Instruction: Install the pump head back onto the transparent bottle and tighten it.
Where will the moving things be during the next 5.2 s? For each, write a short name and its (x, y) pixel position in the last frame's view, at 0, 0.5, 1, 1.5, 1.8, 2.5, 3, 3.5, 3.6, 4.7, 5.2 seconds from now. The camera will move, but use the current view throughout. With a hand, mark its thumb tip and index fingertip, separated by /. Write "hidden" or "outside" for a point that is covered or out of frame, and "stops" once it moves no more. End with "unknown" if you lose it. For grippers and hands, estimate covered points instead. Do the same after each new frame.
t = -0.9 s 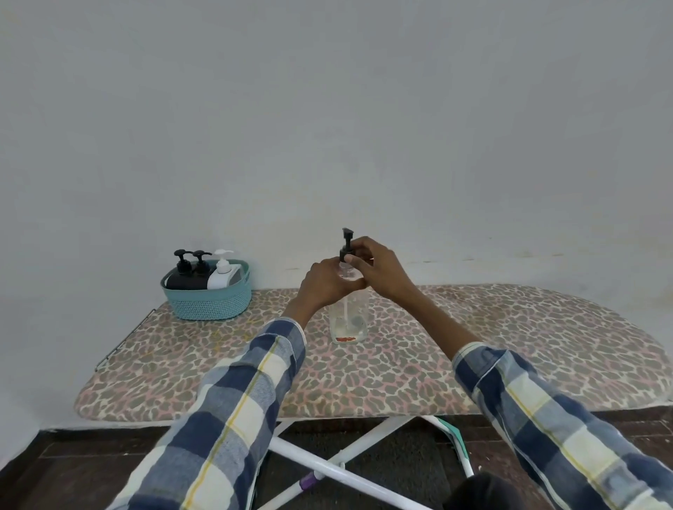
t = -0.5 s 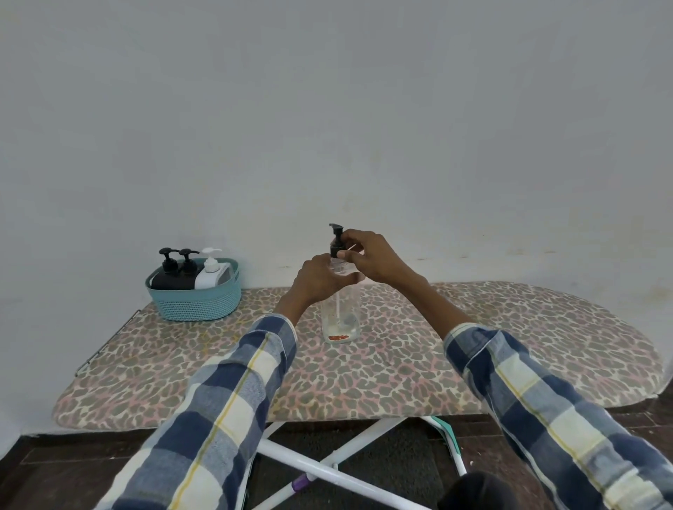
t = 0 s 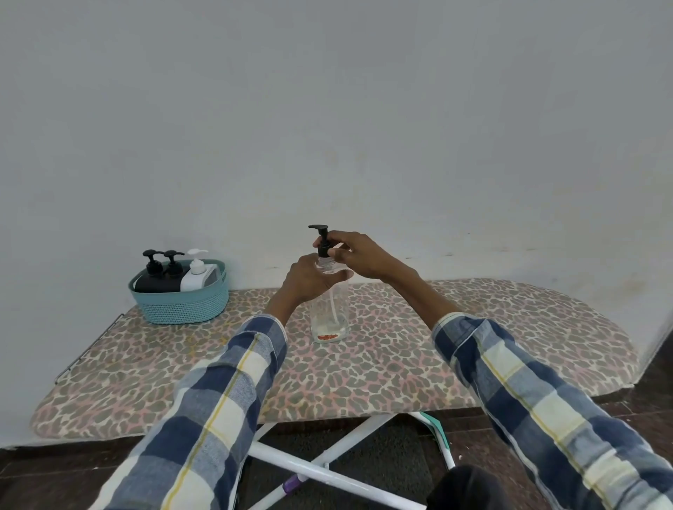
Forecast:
right hand: (339, 250)/(323, 246) (314, 254)/(326, 244) (312, 255)/(332, 249) (315, 258)/(329, 249) (321, 260)/(333, 253) (328, 258)/(326, 250) (327, 261)/(328, 253) (322, 260)/(332, 255) (319, 257)/(329, 253) (322, 260)/(323, 252) (317, 256)/(325, 254)

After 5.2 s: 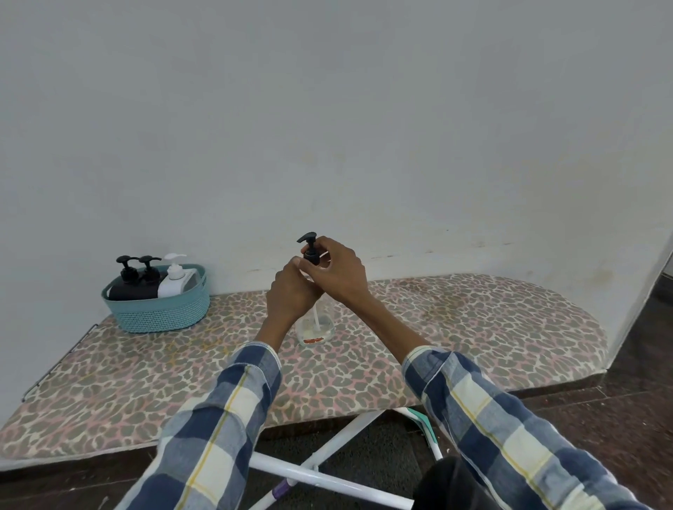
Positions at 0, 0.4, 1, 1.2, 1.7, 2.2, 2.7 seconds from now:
black pump head: (311, 248) (309, 250) (309, 251) (320, 246) (327, 244) (416, 222) (451, 210)
transparent bottle: (313, 306) (312, 306) (312, 306) (315, 302) (327, 301) (411, 274) (443, 254)
left hand: (323, 274)/(315, 261) (324, 280)/(309, 268) (333, 279)/(308, 268) (333, 288)/(305, 271) (328, 308)/(315, 299) (388, 282)/(388, 259) (424, 266)/(425, 241)
right hand: (297, 256)/(305, 254) (301, 240)/(304, 260) (314, 241)/(302, 257) (316, 259)/(318, 252) (317, 292)/(342, 269) (396, 265)/(427, 253) (432, 245)/(459, 239)

